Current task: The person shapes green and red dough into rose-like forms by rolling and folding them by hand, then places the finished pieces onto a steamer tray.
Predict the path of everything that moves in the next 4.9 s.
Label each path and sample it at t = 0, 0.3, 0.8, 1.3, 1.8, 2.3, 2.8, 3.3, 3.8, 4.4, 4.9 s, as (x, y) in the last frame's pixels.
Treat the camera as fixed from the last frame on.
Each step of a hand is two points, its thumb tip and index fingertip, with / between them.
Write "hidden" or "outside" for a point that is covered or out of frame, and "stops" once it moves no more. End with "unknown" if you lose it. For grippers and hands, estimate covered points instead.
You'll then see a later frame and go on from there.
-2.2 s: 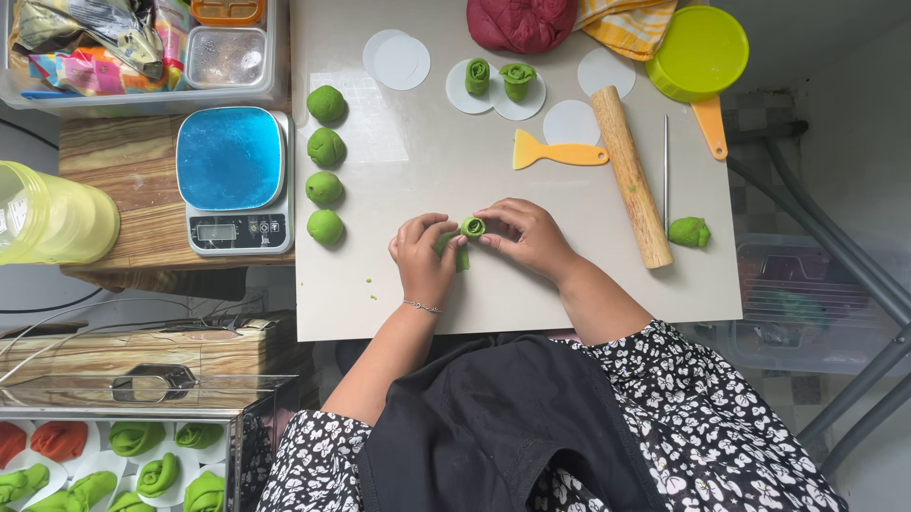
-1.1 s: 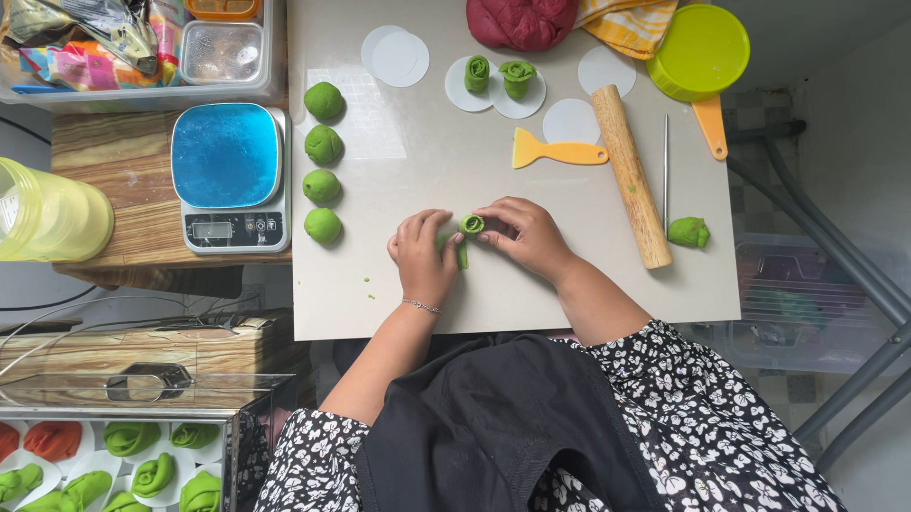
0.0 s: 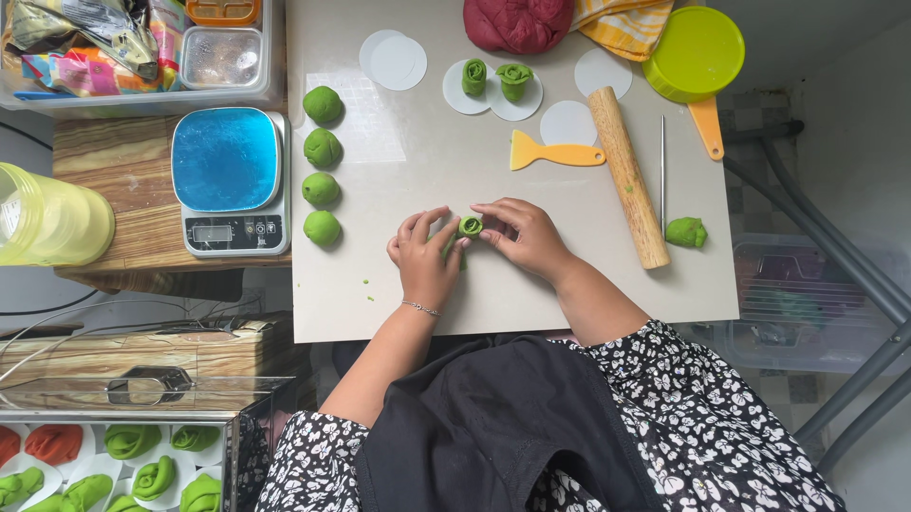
left hand: (463, 240)/(458, 222) (461, 240)/(460, 220) (461, 240)/(460, 218) (463, 239)/(461, 219) (433, 235)/(434, 214) (422, 264)/(407, 248) (428, 257)/(415, 243) (433, 250)/(411, 232) (426, 244)/(426, 235) (425, 239)/(416, 229) (433, 236)/(421, 230)
right hand: (477, 234)/(472, 211) (479, 232)/(472, 217) (480, 229)/(473, 210) (476, 234)/(473, 217) (476, 232)/(473, 214) (477, 233)/(474, 215) (477, 232)/(474, 215) (477, 233)/(474, 214) (479, 233)/(474, 211) (465, 275)/(487, 249) (476, 258)/(473, 251)

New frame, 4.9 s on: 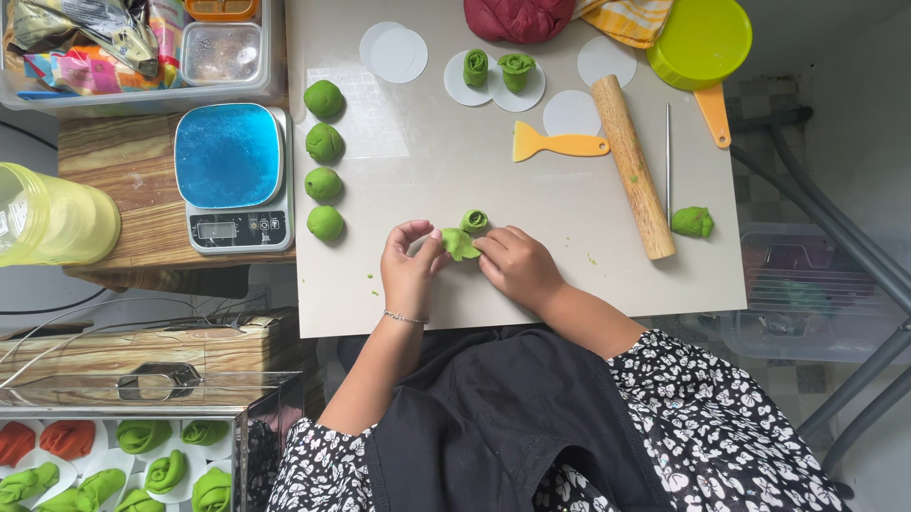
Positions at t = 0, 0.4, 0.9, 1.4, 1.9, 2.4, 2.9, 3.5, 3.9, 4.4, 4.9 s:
flat green dough petal: (458, 245) (467, 244) (468, 244) (478, 231) (480, 225) (475, 221) (469, 220) (469, 219) (475, 216) (482, 213) (493, 219)
left hand: (437, 231)/(425, 225) (430, 248)/(461, 217) (443, 241)/(462, 220) (445, 229)/(458, 216) (452, 222)/(463, 214) (453, 216)/(459, 206) (452, 216)/(439, 208) (485, 241)/(463, 202) (479, 239)/(463, 198) (479, 242)/(470, 194) (481, 243)/(471, 189)
right hand: (480, 253)/(477, 246) (492, 247)/(485, 244) (487, 245)/(481, 237) (501, 230)/(496, 226) (503, 224)/(492, 212) (500, 224)/(489, 215) (492, 228)/(486, 215) (493, 229)/(486, 220) (493, 231)/(491, 224) (492, 232)/(497, 195) (483, 236)/(493, 209)

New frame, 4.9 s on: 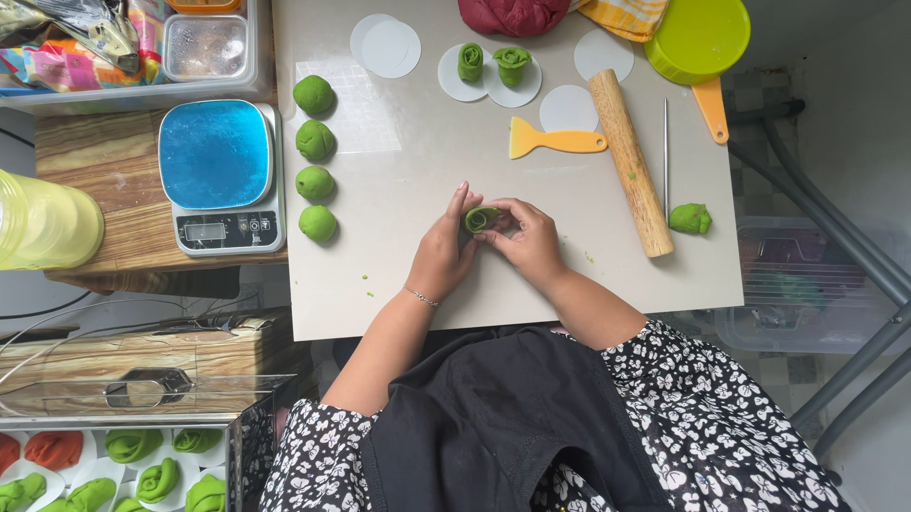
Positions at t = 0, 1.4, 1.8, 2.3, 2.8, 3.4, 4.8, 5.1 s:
left hand: (475, 240)/(464, 185) (469, 220)/(465, 206) (455, 212)/(462, 208) (455, 216)/(463, 211) (453, 225)/(456, 208) (461, 238)/(457, 202) (471, 229)/(463, 206) (473, 231)/(463, 204)
right hand: (477, 233)/(486, 205) (476, 223)/(484, 230) (486, 214)/(494, 219) (491, 212)/(474, 205) (492, 214)/(476, 205) (492, 227)/(492, 220) (477, 225)/(482, 206) (479, 225)/(482, 206)

